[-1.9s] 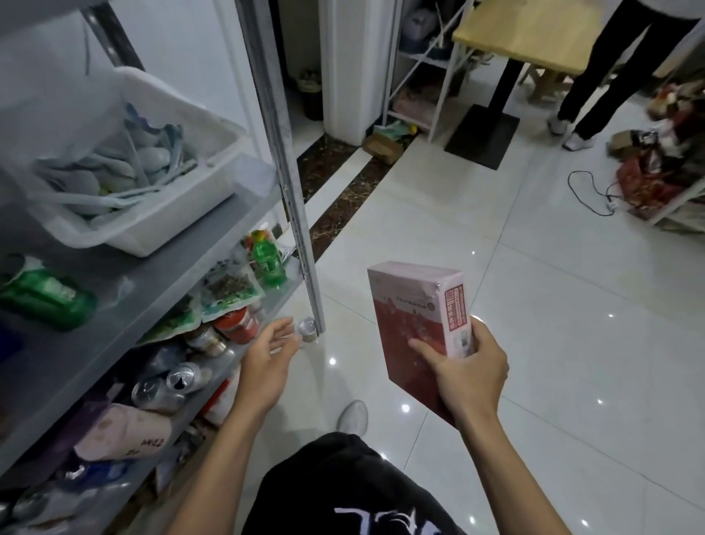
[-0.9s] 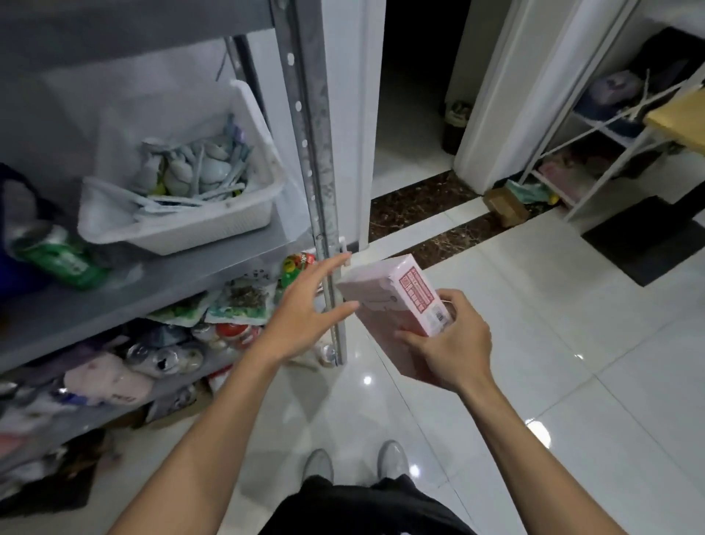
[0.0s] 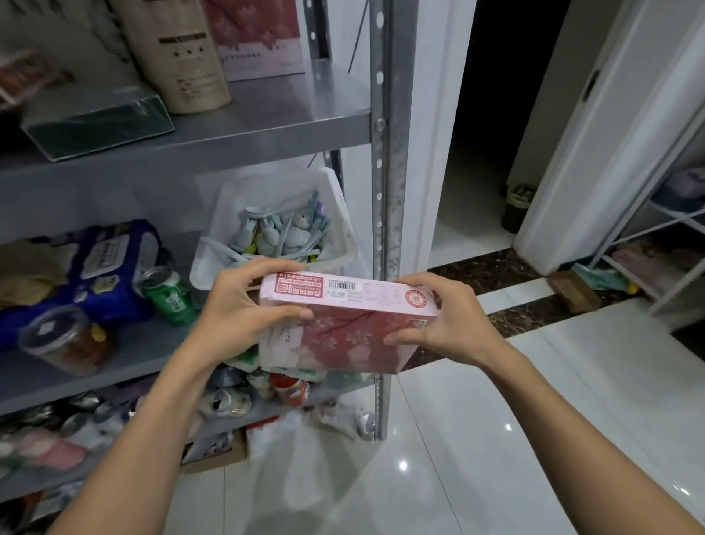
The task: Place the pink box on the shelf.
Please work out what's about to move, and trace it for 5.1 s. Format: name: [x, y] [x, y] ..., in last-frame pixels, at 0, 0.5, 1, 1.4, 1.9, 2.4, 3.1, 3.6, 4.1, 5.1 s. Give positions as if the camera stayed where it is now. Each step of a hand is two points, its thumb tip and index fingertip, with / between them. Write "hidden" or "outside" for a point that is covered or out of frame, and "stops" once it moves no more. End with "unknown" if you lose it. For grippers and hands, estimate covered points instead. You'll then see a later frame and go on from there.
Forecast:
pink cherry-blossom box: [347, 323] [327, 298] [274, 188] outside outside outside outside outside outside outside
beige can with yellow lid: [176, 50] [176, 50] [176, 50] [176, 50] [176, 50] [192, 66] [187, 71] [182, 70] [179, 72] [172, 69]
left hand: [316, 313]/[305, 265] [332, 318]/[325, 258] [271, 231]/[240, 184] [213, 80]/[160, 25] outside [169, 25]/outside [163, 38]/outside [167, 38]/outside [165, 18]/outside outside
right hand: [385, 342]/[392, 289] [337, 300]/[343, 231] [329, 237]/[363, 159] [278, 129]/outside [270, 26]/outside [266, 14]/outside [254, 50]/outside [257, 47]/outside [253, 43]/outside [231, 32]/outside

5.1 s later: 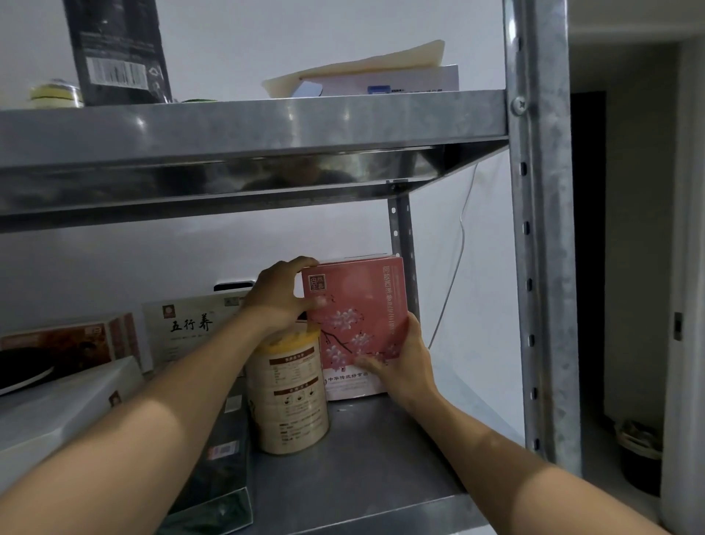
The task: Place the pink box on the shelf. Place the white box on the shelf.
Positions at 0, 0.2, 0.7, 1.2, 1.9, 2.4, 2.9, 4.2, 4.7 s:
beige can with yellow lid: [286, 388] [286, 388] [286, 388] [286, 388] [289, 385] [289, 383] [371, 379] [404, 371] [418, 374]
black jar with white bands: [278, 323] [278, 323] [278, 323] [278, 323] [278, 323] [278, 323] [276, 357] [284, 385] [314, 390]
left hand: [328, 298]/[319, 262] [324, 299]/[319, 264] [322, 296]/[318, 260] [318, 295]/[318, 257] [287, 327]/[284, 298] [265, 346]/[266, 320] [284, 350]/[266, 312] [305, 377]/[270, 326] [335, 382]/[297, 323]
right hand: [349, 357]/[393, 308] [348, 355]/[392, 307] [348, 354]/[394, 305] [350, 353]/[398, 301] [346, 347]/[400, 299] [255, 423]/[313, 341] [336, 400]/[398, 338] [357, 377]/[440, 329] [376, 370]/[451, 333]

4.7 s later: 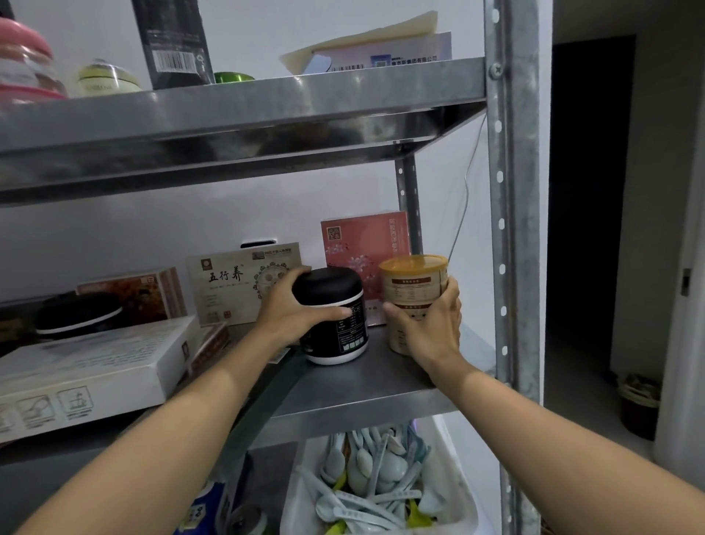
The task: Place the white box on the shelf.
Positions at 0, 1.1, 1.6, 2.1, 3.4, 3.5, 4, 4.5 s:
black jar with white bands: [332, 315] [354, 311] stops
dark green flat box: [268, 395] [268, 395] [268, 395] [230, 364] [293, 251] [310, 259] [330, 269] [330, 270]
left hand: [348, 310]/[316, 267] [350, 312]/[335, 271] [249, 351]/[236, 308] [203, 430]/[201, 335] [259, 273]/[256, 232] [279, 281]/[281, 240] [310, 301]/[299, 264] [315, 306]/[276, 261]
right hand: [381, 301]/[445, 273] [397, 310]/[454, 278] [273, 439]/[268, 349] [246, 401]/[245, 351] [409, 302]/[417, 260] [416, 301]/[419, 256] [421, 298]/[422, 255] [410, 298]/[416, 259]

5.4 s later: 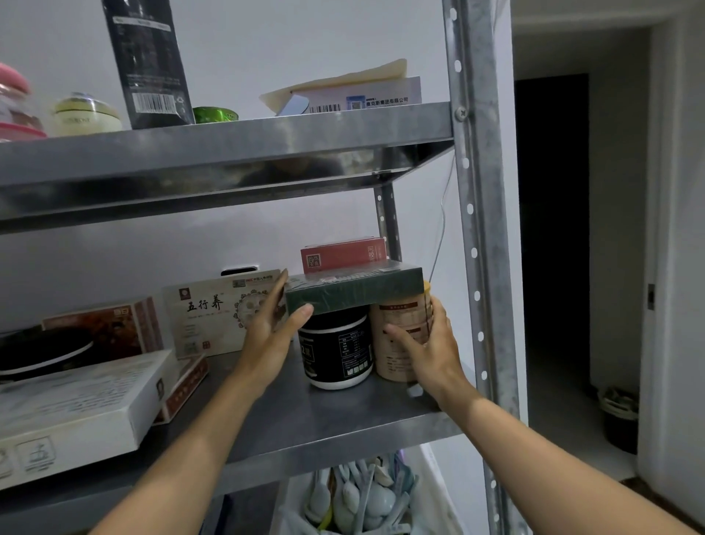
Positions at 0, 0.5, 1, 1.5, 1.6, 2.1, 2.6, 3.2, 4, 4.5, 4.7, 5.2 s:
dark green flat box: [354, 286] [359, 284] [364, 283] [370, 283] stops
white box with Chinese calligraphy: [79, 414] [79, 414] [79, 414] [79, 414] [79, 414] [79, 414] [47, 423] [45, 370] [146, 345] [191, 312] [201, 313] [202, 316]
orange patterned box with white label: [182, 388] [182, 388] [182, 388] [182, 388] [182, 388] [182, 388] [182, 388] [182, 388] [182, 388] [175, 395] [177, 397] [168, 412]
left hand: [315, 300]/[289, 264] [319, 302]/[293, 265] [329, 301]/[296, 265] [286, 325]/[274, 303] [276, 338]/[266, 318] [119, 421]/[99, 372] [10, 504]/[32, 417] outside/[11, 343] [54, 349]/[3, 308] [134, 392]/[126, 349] [136, 395]/[117, 348] [136, 396]/[133, 346]
right hand: [386, 323]/[412, 296] [391, 321]/[415, 291] [395, 318]/[423, 291] [392, 343]/[425, 312] [376, 356]/[399, 325] [212, 427]/[236, 373] [113, 468]/[132, 377] [77, 400]/[110, 337] [151, 332]/[185, 300] [194, 302]/[235, 254] [201, 302]/[242, 258] [205, 306]/[240, 265]

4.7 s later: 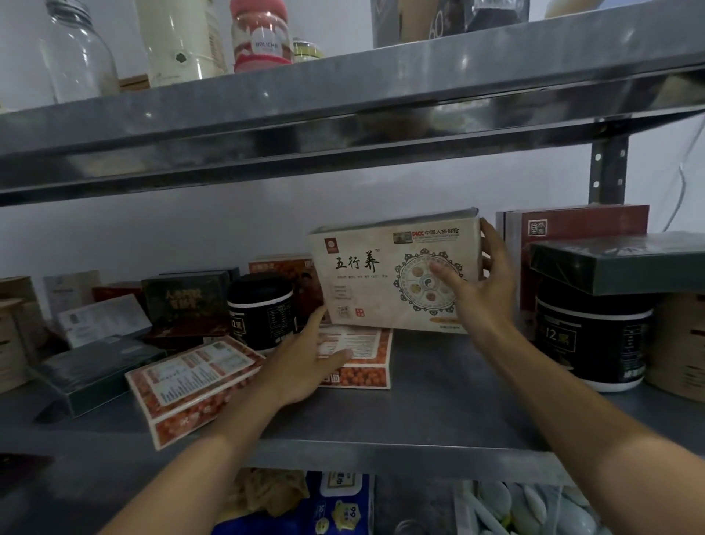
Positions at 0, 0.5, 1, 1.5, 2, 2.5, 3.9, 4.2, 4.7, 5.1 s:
white box with Chinese calligraphy: [397, 274] [392, 277] [386, 292] [399, 296] [403, 291] [406, 288] stops
orange patterned box with white label: [348, 353] [342, 366] [342, 377] stops
left hand: [353, 348]/[328, 298] [359, 350]/[343, 298] [372, 372]/[375, 341] [373, 368]/[378, 337] stops
right hand: [431, 261]/[476, 216] [427, 267]/[464, 224] [425, 281]/[454, 241] [415, 309]/[468, 257] [421, 303]/[461, 270] [421, 309]/[467, 271] [417, 302]/[462, 279] [420, 302]/[463, 279] stops

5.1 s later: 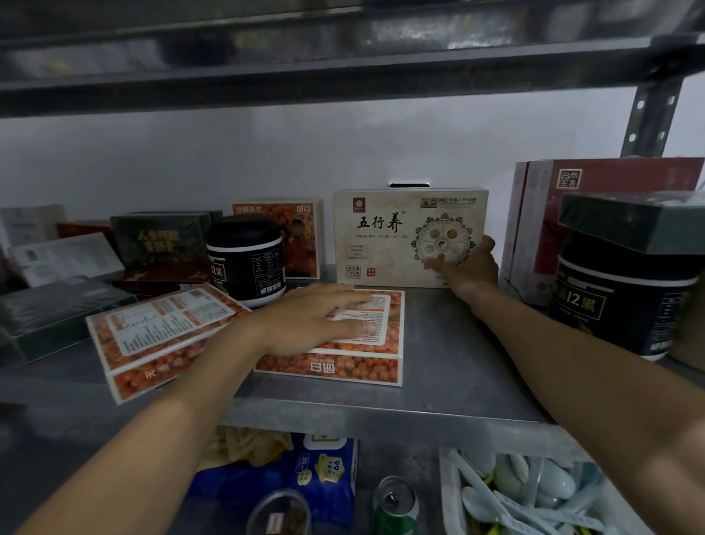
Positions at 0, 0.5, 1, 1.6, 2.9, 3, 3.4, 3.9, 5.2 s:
left hand: [374, 326]/[375, 293] [303, 244]/[305, 236] [196, 254]/[189, 250] [22, 349]/[17, 343] outside outside outside outside outside
right hand: [426, 260]/[473, 240] [401, 234]/[417, 217] [271, 255]/[293, 233] [105, 331]/[137, 291] outside outside outside outside outside

